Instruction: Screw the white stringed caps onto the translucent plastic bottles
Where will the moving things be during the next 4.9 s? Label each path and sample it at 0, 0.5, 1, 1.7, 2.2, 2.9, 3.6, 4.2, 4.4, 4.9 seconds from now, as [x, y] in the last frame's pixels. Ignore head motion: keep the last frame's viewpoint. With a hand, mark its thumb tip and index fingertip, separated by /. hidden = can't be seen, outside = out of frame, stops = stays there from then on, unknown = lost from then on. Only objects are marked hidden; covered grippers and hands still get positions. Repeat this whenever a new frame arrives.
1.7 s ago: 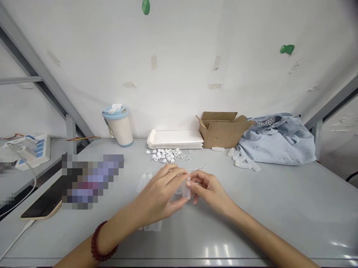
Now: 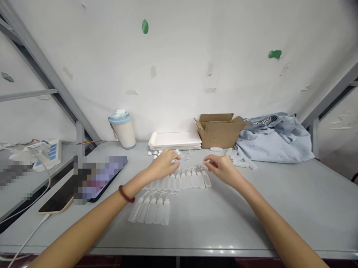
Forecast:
translucent plastic bottle: hidden hidden [239, 162] [189, 172] [183, 176] [183, 177] [184, 175] [188, 179] [187, 180] [182, 193]
white stringed cap: hidden [182, 146] [159, 153] [177, 171] [179, 170] [181, 171] [184, 170] [187, 169] [186, 170] [183, 181]
left hand: [179, 164]/[181, 162] [182, 146]/[181, 149] [162, 151]/[162, 153] [172, 168]/[176, 172] [174, 170]/[179, 175] [181, 171]/[182, 168] [179, 174]/[186, 171] [186, 185]/[188, 166] [187, 187]/[189, 171] [181, 200]/[188, 182]
right hand: [206, 163]/[204, 164] [235, 157]/[229, 155] [247, 165]/[236, 162] [191, 173]/[185, 170] [184, 177]/[180, 170] [182, 180]/[184, 169] [183, 179]/[183, 167] [188, 171]/[184, 168] [187, 171]/[180, 170] [182, 185]/[176, 189]

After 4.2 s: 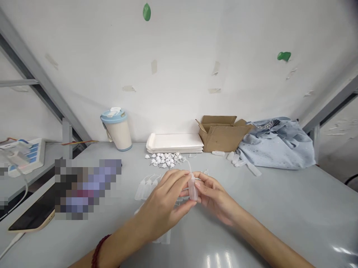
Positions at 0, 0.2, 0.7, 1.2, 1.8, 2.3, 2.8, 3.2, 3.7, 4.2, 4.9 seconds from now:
translucent plastic bottle: [193, 191] [192, 192] [187, 208] [177, 238] [175, 228] stops
translucent plastic bottle: hidden hidden hidden hidden hidden [220, 154] [220, 154] [219, 157] [211, 164] [189, 191] [190, 189]
white stringed cap: [191, 178] [190, 179] [186, 192] [177, 219] [175, 212] stops
white stringed cap: hidden hidden hidden hidden hidden hidden hidden [187, 156] [174, 168] [186, 184] [186, 183]
left hand: [191, 198]/[194, 176] [193, 200]/[195, 182] [186, 216]/[193, 195] [175, 247]/[184, 227] [169, 241]/[179, 213] [181, 176]/[181, 170] [195, 158]/[193, 159] [186, 159]/[190, 160] [176, 170]/[175, 168] [186, 181]/[187, 179] [186, 183]/[187, 183]
right hand: [194, 181]/[188, 178] [193, 182]/[184, 180] [187, 200]/[179, 203] [184, 233]/[192, 239] [182, 231]/[186, 234] [213, 176]/[214, 184] [227, 159]/[221, 152] [224, 160]/[220, 156] [213, 164]/[211, 161] [191, 198]/[188, 187] [193, 193]/[189, 182]

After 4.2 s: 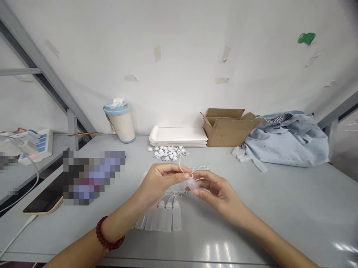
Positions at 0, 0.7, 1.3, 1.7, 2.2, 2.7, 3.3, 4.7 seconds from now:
translucent plastic bottle: [192, 184] [193, 182] [192, 181] [194, 185] [196, 233] [187, 221] stops
white stringed cap: [189, 176] [188, 176] [189, 175] [194, 174] hidden hidden [184, 203] [184, 203]
left hand: [189, 174]/[190, 172] [189, 176]/[189, 176] [188, 179]/[189, 178] [196, 196]/[199, 180] [194, 239]/[197, 224] [187, 229]/[190, 220] [182, 175]/[182, 170] [178, 148]/[178, 151]
right hand: [194, 190]/[190, 180] [195, 186]/[192, 175] [194, 187]/[191, 176] [194, 184]/[193, 179] [195, 222]/[203, 228] [196, 225]/[210, 233] [199, 212]/[212, 217] [244, 161]/[236, 156]

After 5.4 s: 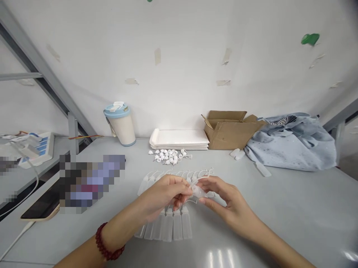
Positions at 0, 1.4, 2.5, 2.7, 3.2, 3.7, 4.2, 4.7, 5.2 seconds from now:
translucent plastic bottle: [199, 191] [202, 191] [200, 199] [200, 199] [200, 202] [199, 228] [197, 230] [196, 228] [194, 226]
white stringed cap: [191, 189] [201, 180] [196, 186] [196, 186] [196, 189] [196, 211] [195, 213] [194, 211] [192, 211]
left hand: [193, 192]/[184, 200] [200, 200]/[204, 186] [198, 186]/[195, 177] [195, 184]/[196, 182] [199, 211]/[199, 192] [191, 235]/[200, 216] [192, 241]/[198, 222] [197, 236]/[197, 220] [192, 229]/[193, 206]
right hand: [201, 199]/[196, 183] [204, 188]/[201, 182] [200, 200]/[201, 190] [199, 199]/[201, 190] [198, 201]/[199, 193] [208, 238]/[212, 239] [205, 232]/[211, 236] [203, 229]/[208, 234] [205, 223]/[208, 228]

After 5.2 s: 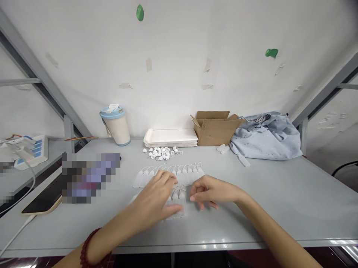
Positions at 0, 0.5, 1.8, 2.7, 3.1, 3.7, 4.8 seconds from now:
translucent plastic bottle: hidden hidden [222, 150] [176, 178] [182, 175] [185, 172] [193, 209]
white stringed cap: hidden hidden [160, 153] [175, 171] [180, 169] [184, 166] [192, 197]
left hand: [181, 208]/[182, 190] [169, 154]/[170, 157] [161, 154]/[162, 155] [172, 167]/[173, 168] [176, 171]/[184, 171] [179, 175]/[186, 168] [194, 221]/[194, 205]
right hand: [191, 202]/[194, 206] [215, 157]/[214, 161] [231, 157]/[219, 149] [179, 184]/[174, 172] [184, 178]/[179, 167] [185, 172]/[183, 167] [194, 197]/[201, 206]

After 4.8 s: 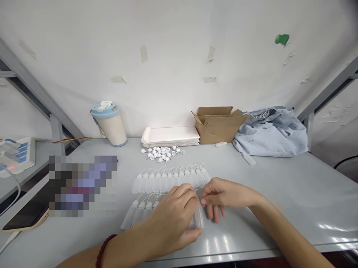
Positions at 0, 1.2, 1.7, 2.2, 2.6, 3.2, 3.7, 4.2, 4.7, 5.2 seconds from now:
translucent plastic bottle: [249, 159] [249, 159] [247, 157] [245, 157] [206, 170] [191, 180] [192, 182] [194, 184] [195, 183] [196, 191]
white stringed cap: hidden hidden hidden [182, 150] [175, 170] [184, 180] [186, 179] [189, 175] [193, 171] [196, 178]
left hand: [201, 231]/[201, 212] [190, 203]/[190, 189] [178, 151]/[178, 152] [182, 150]/[182, 154] [175, 168]/[177, 171] [181, 181]/[185, 183] [185, 184]/[185, 185] [185, 182]/[187, 180] [194, 192]/[195, 175] [195, 198]/[199, 180]
right hand: [200, 203]/[209, 213] [203, 192]/[212, 202] [243, 150]/[241, 151] [244, 159]/[243, 156] [206, 170]/[201, 165] [195, 185]/[186, 178] [194, 188]/[187, 179] [197, 181]/[189, 177] [197, 178]/[189, 172] [199, 184]/[187, 180]

